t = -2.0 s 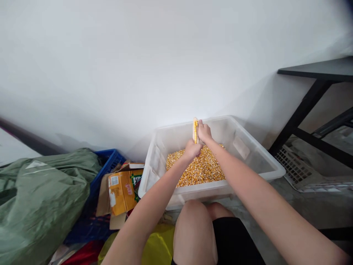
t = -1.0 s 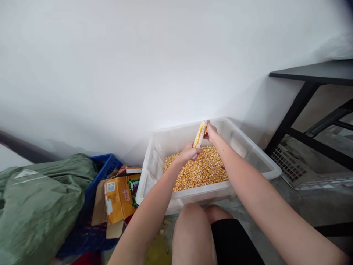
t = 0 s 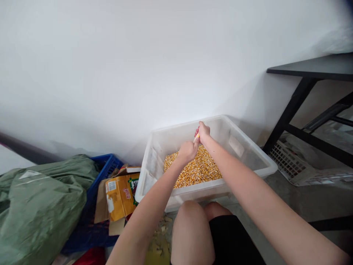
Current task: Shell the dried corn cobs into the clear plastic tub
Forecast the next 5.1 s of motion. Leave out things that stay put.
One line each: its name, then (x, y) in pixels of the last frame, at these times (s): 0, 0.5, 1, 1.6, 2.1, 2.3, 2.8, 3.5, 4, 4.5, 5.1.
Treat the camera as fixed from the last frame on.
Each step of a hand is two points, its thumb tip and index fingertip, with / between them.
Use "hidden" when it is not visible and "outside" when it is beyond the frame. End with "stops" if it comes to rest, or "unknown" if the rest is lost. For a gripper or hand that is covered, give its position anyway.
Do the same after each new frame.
mostly shelled pale corn cob: (197, 138) (195, 145) (194, 136) (192, 147) (190, 145) (186, 150) (186, 151) (198, 135) (196, 139) (197, 134) (193, 138)
left hand: (199, 139)/(195, 151) (190, 138)/(192, 147) (195, 136)/(194, 148) (196, 137)/(195, 149) (189, 133)/(193, 144) (187, 131)/(190, 144) (183, 133)/(188, 142) (201, 145)/(192, 143) (190, 135)/(192, 145) (191, 147)/(191, 141) (196, 150)/(195, 145)
right hand: (199, 123)/(200, 127) (201, 124)/(201, 128) (196, 125)/(197, 128) (194, 127)/(195, 128) (192, 126)/(193, 128) (184, 127)/(185, 130) (184, 129)/(186, 131) (205, 118)/(204, 122) (202, 118)/(204, 121) (203, 117)/(202, 122) (199, 115)/(197, 123)

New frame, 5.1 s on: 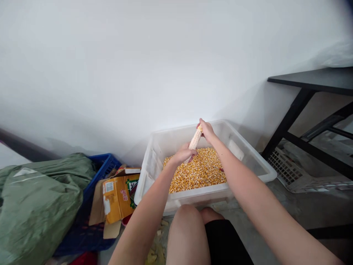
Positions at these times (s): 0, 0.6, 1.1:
mostly shelled pale corn cob: (195, 141) (190, 144) (188, 145)
right hand: (201, 119)/(199, 127) (191, 127)/(190, 129) (189, 130)/(190, 133)

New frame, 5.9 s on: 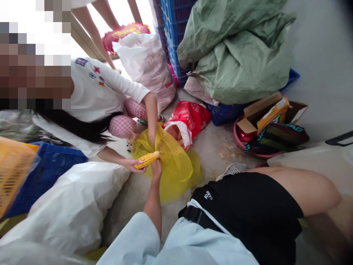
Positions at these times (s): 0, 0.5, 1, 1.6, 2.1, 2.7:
full yellow corn cob: (147, 160) (147, 160) (147, 160) (147, 160) (165, 66) (284, 112)

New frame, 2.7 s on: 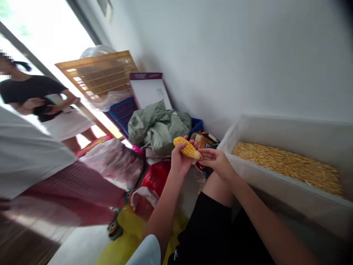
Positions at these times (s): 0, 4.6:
full yellow corn cob: (187, 149) (204, 220)
left hand: (186, 144)/(188, 139) (198, 211)/(203, 203)
right hand: (198, 163)/(197, 152) (230, 188)/(227, 186)

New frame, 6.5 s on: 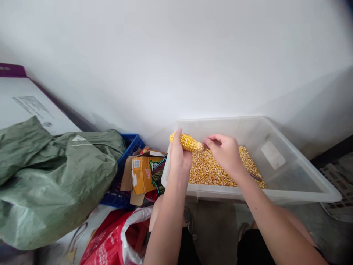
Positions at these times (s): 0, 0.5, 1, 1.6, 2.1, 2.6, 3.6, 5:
full yellow corn cob: (186, 143) (192, 135) (196, 136) (197, 137) (194, 135) (180, 135) (93, 175) (175, 150)
left hand: (182, 130)/(181, 133) (184, 130)/(186, 131) (185, 129)/(190, 132) (188, 131)/(191, 133) (186, 131)/(184, 133) (170, 132)/(171, 131) (55, 160)/(88, 143) (170, 134)/(175, 136)
right hand: (205, 140)/(204, 144) (198, 141)/(197, 147) (206, 139)/(203, 142) (212, 135)/(208, 144) (217, 133)/(212, 128) (226, 130)/(218, 133) (123, 219)/(132, 217) unknown

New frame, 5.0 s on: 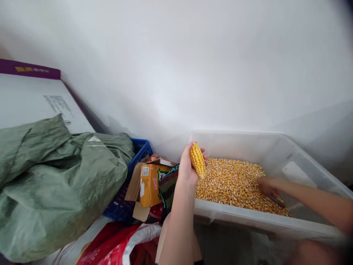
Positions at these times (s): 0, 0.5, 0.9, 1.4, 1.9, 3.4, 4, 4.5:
full yellow corn cob: (197, 160) (204, 162) (213, 164) (213, 163) (211, 161) (216, 153) (208, 154) (210, 156)
slim metal shelling tool: hidden (250, 148) (245, 161) (246, 163) (245, 157) (253, 151) (243, 159) (235, 164)
left hand: (194, 143)/(197, 145) (205, 142)/(206, 143) (215, 143)/(216, 145) (219, 144)/(216, 146) (224, 151)/(214, 142) (233, 154)/(219, 141) (214, 140)/(205, 140) (221, 145)/(211, 143)

